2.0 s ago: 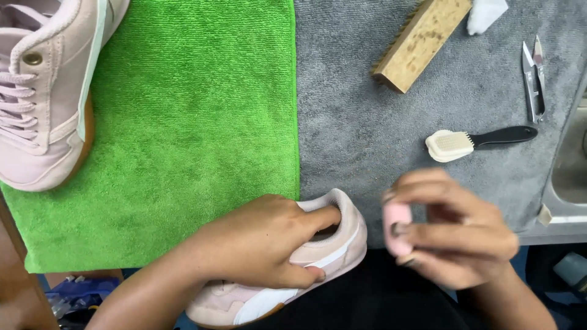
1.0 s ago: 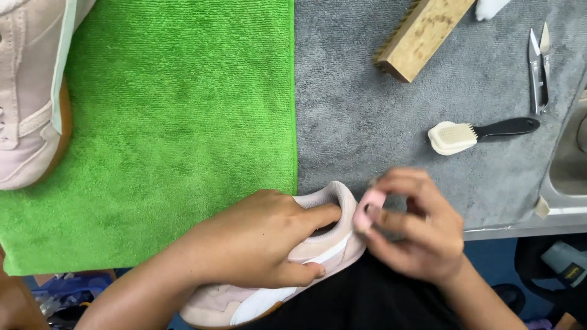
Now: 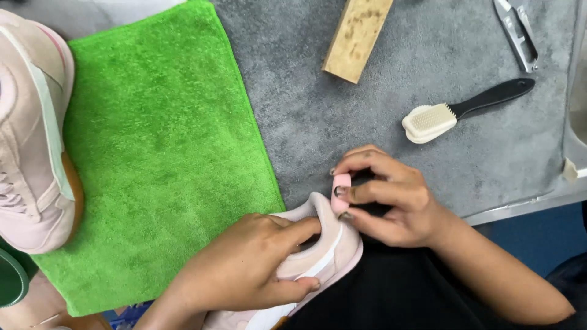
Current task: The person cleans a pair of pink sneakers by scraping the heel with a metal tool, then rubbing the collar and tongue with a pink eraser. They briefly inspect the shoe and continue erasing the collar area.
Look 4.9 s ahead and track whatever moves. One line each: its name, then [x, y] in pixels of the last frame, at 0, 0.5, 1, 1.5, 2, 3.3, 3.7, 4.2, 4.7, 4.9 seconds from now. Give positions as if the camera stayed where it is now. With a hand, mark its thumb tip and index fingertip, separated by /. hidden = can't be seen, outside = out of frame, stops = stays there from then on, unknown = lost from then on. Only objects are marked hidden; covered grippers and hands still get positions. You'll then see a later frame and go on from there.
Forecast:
pink sneaker: [280, 280] [275, 280] [278, 276] [291, 305] [308, 294] [309, 274] [301, 275] [302, 271] [295, 269] [302, 266]
pink eraser: [341, 194] [335, 219] [322, 181] [410, 162] [402, 202] [366, 209] [362, 205] [358, 209] [361, 234] [370, 189]
left hand: [316, 281]/[317, 240] [314, 280]/[325, 234] [315, 280]/[316, 239] outside/[291, 315] outside/[316, 315] [356, 261]/[325, 250] [353, 256]/[324, 247] [350, 254]/[320, 246] stops
right hand: [344, 215]/[344, 203] [337, 229]/[334, 217] [319, 207]/[323, 197] [445, 163]/[407, 146] [440, 220]/[406, 194] [372, 238]/[363, 213] [367, 238]/[360, 216] [369, 231]/[360, 206] [373, 252]/[363, 225] [378, 214]/[371, 190]

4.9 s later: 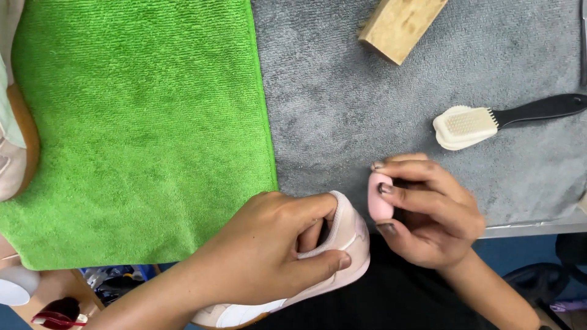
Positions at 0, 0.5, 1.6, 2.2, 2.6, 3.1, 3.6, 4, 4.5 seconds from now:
pink sneaker: [289, 269] [279, 271] [279, 269] [285, 265] [276, 274] outside outside outside [277, 306]
pink eraser: [380, 196] [356, 231] [355, 200] [397, 201] [355, 299] [410, 299] outside [446, 315] [433, 307]
left hand: [346, 260]/[313, 245] [346, 256]/[314, 244] [349, 257]/[322, 240] [348, 272]/[321, 250] [348, 309]/[336, 272] outside outside outside outside/[290, 318]
right hand: [384, 226]/[381, 197] [362, 257]/[358, 224] [358, 231]/[356, 201] [407, 231]/[399, 199] [359, 323]/[359, 302] outside/[418, 293] outside outside/[452, 320] outside/[434, 306]

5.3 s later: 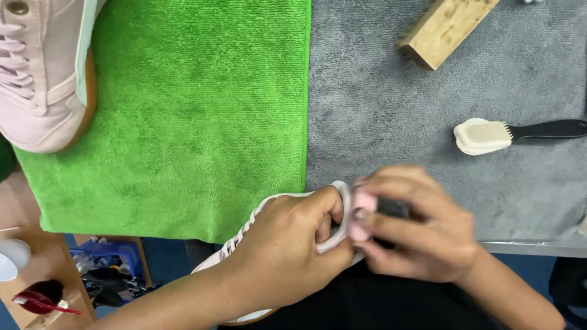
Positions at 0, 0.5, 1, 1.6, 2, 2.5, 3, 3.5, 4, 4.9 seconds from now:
pink sneaker: [280, 249] [272, 248] [272, 245] [275, 245] [268, 242] [270, 235] [277, 236] [273, 239] [277, 239] [280, 242]
pink eraser: [361, 215] [356, 255] [344, 226] [367, 229] [334, 218] [345, 233] [363, 201] [347, 213] [357, 222] [359, 213]
right hand: [367, 239]/[369, 217] [373, 266]/[370, 248] [356, 251]/[362, 228] [377, 258]/[381, 237] [358, 239]/[360, 228] [360, 250]/[369, 235] [376, 225]/[384, 208] [359, 230]/[368, 210] [375, 231]/[373, 211] [358, 220]/[364, 208]

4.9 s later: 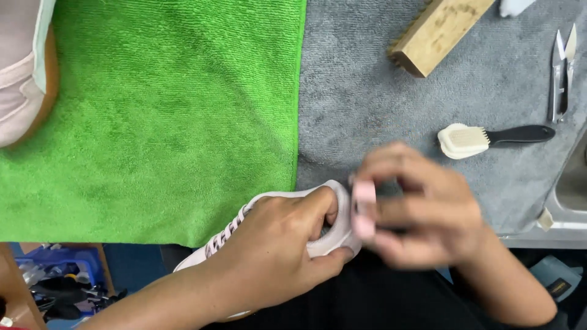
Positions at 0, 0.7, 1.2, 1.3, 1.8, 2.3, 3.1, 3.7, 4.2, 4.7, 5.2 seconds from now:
pink sneaker: [271, 243] [278, 246] [283, 250] [285, 245] outside hidden outside [249, 312] [208, 175] [207, 172] [338, 241]
pink eraser: [364, 211] [359, 190] [378, 228] [364, 203] [405, 150] [417, 173] [417, 173] [417, 173] [417, 173] [393, 156] [540, 98]
wooden block brush: [439, 33] [439, 33] [439, 33] [439, 33] [439, 33] [439, 33] [507, 172] [466, 20] [450, 35] stops
left hand: [350, 249]/[326, 225] [349, 245]/[324, 220] [344, 246]/[322, 222] [346, 243]/[321, 218] outside unknown
right hand: [353, 218]/[358, 205] [353, 212]/[358, 192] [371, 232]/[369, 214] [357, 233]/[357, 213] [380, 158]/[390, 148] [394, 50]/outside [395, 314]/[438, 257] [405, 155]/[475, 54] [400, 100]/[464, 19] [368, 154]/[385, 148] [453, 146]/[469, 110]

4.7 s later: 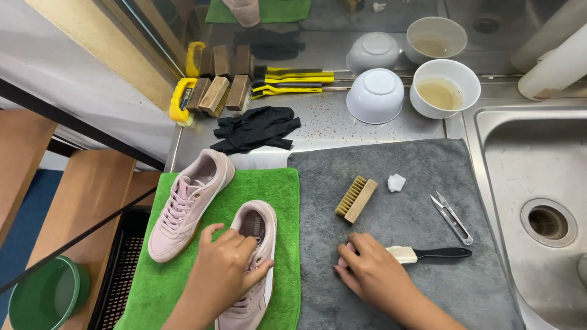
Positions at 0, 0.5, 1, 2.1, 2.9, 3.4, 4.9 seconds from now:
pink sneaker: [248, 266] [298, 278] [332, 291] outside outside outside outside
pink eraser: [345, 258] [401, 220] [401, 220] hidden hidden hidden hidden
left hand: [271, 263]/[250, 258] [322, 299]/[291, 308] outside/[297, 317] outside outside outside outside
right hand: [339, 264]/[348, 259] [375, 249]/[374, 230] [364, 305]/[327, 277] [169, 329]/[151, 307] outside outside outside

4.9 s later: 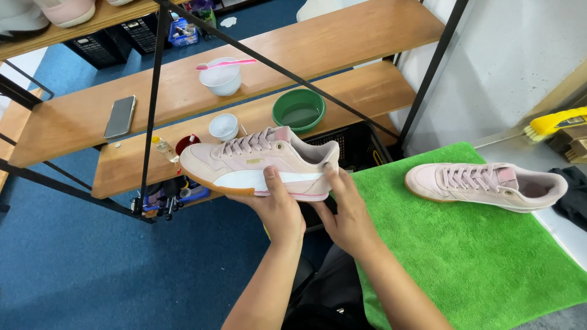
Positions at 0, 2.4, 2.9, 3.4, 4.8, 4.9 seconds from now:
pink sneaker: [260, 168] [224, 171] [209, 177] [259, 174] [382, 175] [378, 172]
pink sneaker: [484, 186] [484, 186] [484, 186] [484, 186] [437, 173] [429, 172]
left hand: [279, 155]/[218, 172] [223, 190]/[243, 170] [209, 183]/[229, 165] [253, 169]/[282, 162] [363, 151]/[392, 152] [361, 146]/[387, 148]

